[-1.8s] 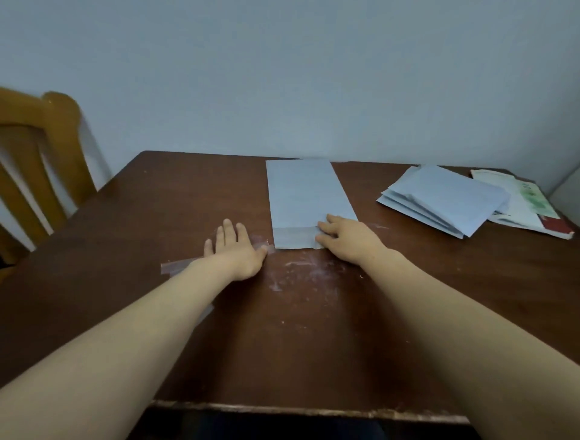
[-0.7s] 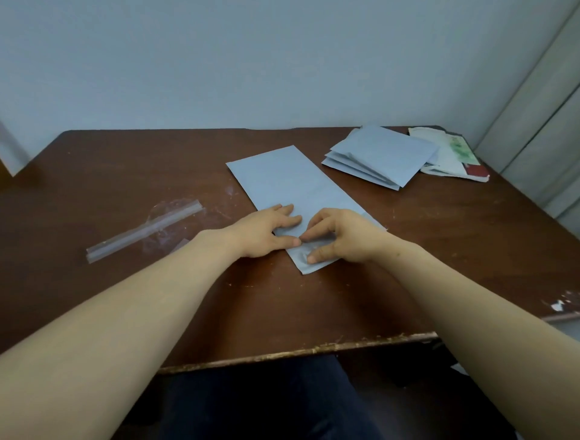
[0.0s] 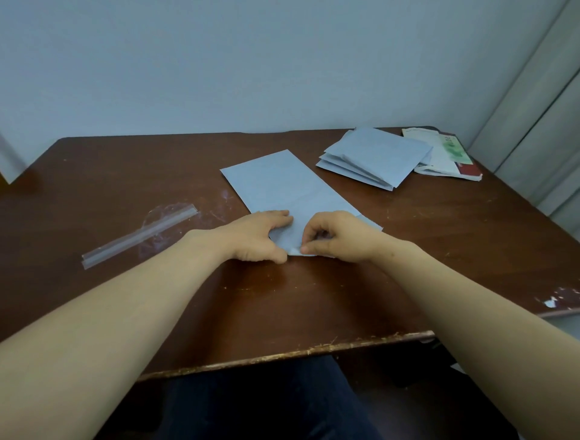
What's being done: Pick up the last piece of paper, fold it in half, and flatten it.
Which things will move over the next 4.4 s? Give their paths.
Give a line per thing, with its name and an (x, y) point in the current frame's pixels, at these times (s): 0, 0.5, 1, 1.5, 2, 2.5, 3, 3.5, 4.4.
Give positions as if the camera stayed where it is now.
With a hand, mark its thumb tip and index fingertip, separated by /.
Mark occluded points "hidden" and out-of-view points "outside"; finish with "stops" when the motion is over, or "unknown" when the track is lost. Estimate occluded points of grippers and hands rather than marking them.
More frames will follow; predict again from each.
pale blue-white paper mailer: (294, 195) (293, 204) (292, 212) (304, 201) (306, 212) (306, 213) (306, 212) (300, 216) (299, 229)
left hand: (283, 254)/(293, 214) (261, 204)/(263, 212) (256, 210)/(234, 168) (292, 225)/(283, 233) (307, 255)/(313, 207) (310, 250)/(311, 216) (309, 250)/(313, 227) (308, 250)/(310, 233) (293, 194)/(300, 178)
right hand: (299, 249)/(304, 248) (352, 235)/(337, 197) (327, 199)/(332, 205) (356, 196)/(353, 189) (349, 206)/(341, 199) (347, 226)/(346, 215) (350, 227)/(344, 218) (308, 192)/(300, 173) (301, 206)/(298, 187)

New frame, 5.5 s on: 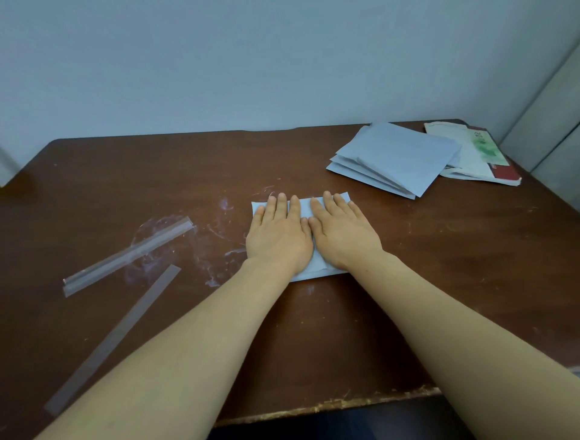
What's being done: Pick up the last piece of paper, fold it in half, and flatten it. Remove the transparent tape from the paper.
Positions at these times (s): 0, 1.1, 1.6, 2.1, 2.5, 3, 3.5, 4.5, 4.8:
pale blue-white paper mailer: (310, 243) (309, 242) (314, 242) (312, 239) (309, 237) (294, 228) (300, 238) (309, 274) (310, 272)
left hand: (303, 214)/(292, 189) (297, 218)/(269, 194) (309, 217)/(302, 189) (303, 221)/(274, 195) (284, 226)/(259, 200) (314, 272)/(325, 230) (317, 260)/(315, 256) (320, 227)/(325, 191) (331, 218)/(332, 202)
right hand: (311, 215)/(313, 195) (312, 218)/(334, 194) (320, 211)/(321, 190) (323, 211)/(334, 192) (345, 216)/(347, 197) (356, 269)/(340, 243) (348, 253)/(344, 251) (355, 239)/(358, 236) (357, 246)/(360, 238)

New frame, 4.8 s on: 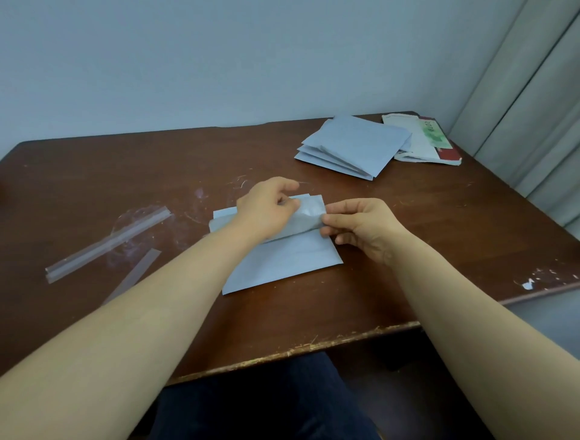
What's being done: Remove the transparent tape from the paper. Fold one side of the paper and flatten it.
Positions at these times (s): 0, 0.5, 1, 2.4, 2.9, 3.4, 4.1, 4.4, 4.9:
pale blue-white paper mailer: (281, 245) (288, 250) (288, 251) (276, 226) (277, 230) (274, 227) (273, 218) (270, 208) (265, 205)
transparent tape strip: hidden (305, 209) hidden (144, 224) hidden hidden hidden hidden hidden
left hand: (297, 196)/(297, 184) (315, 202)/(309, 194) (309, 191)/(307, 197) (141, 185)/(157, 197) (146, 210)/(128, 175) (191, 195)/(202, 198) (204, 192)/(218, 171) (220, 152)/(213, 153) (213, 142)/(210, 135)
right hand: (319, 218)/(322, 212) (319, 210)/(316, 206) (310, 210)/(309, 204) (312, 180)/(320, 178) (315, 185)/(318, 184) (326, 196)/(326, 194) (328, 172)/(321, 159) (309, 133)/(318, 129) (288, 131)/(286, 123)

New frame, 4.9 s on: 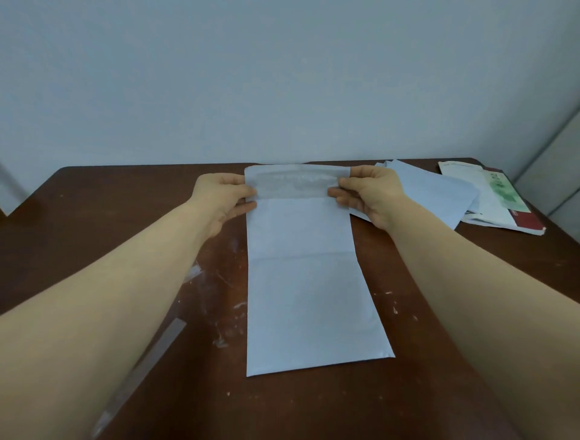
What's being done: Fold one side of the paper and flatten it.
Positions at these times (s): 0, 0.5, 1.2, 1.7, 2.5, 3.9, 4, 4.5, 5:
pale blue-white paper mailer: (306, 268) (303, 270) (306, 277) (305, 278) (305, 276) (307, 280) (307, 279) (310, 281) (317, 280)
left hand: (256, 193)/(253, 185) (255, 198)/(254, 189) (254, 211)/(261, 205) (249, 214)/(260, 209) (248, 210)/(264, 213) (329, 237)/(285, 209) (339, 235)/(292, 205) (354, 240)/(318, 205) (365, 245)/(335, 207)
right hand: (340, 185)/(339, 177) (327, 173)/(326, 190) (324, 201)/(327, 191) (324, 205)/(329, 193) (325, 206)/(328, 194) (330, 205)/(334, 193) (330, 205)/(335, 193) (329, 204)/(333, 195) (349, 200)/(343, 194)

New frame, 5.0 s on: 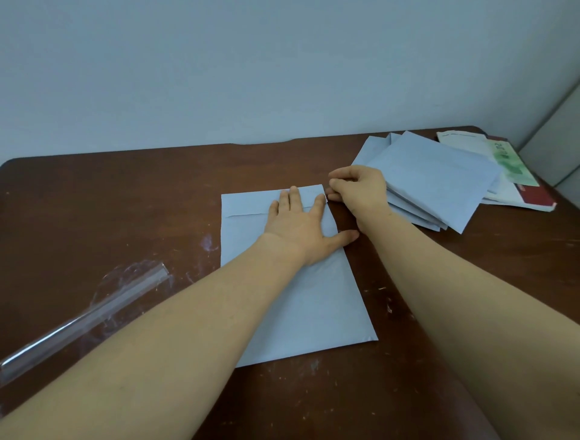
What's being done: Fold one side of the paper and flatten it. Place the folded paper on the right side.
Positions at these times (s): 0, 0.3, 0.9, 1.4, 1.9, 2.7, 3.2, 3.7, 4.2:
pale blue-white paper mailer: (304, 274) (302, 275) (295, 274) (290, 275) (287, 276) (287, 273) (287, 273) (306, 240) (431, 170)
left hand: (355, 234)/(322, 191) (327, 215)/(308, 187) (311, 212)/(286, 188) (265, 224)/(247, 200) (255, 231)/(250, 203) (245, 229)/(231, 207) (273, 260)/(231, 210) (287, 229)/(219, 197) (393, 155)/(368, 139)
right hand: (337, 182)/(330, 176) (339, 181)/(328, 173) (336, 185)/(323, 178) (318, 191)/(302, 187) (270, 224)/(264, 205) (296, 207)/(304, 206) (302, 238)/(334, 215) (340, 198)/(344, 184) (482, 161)/(514, 138)

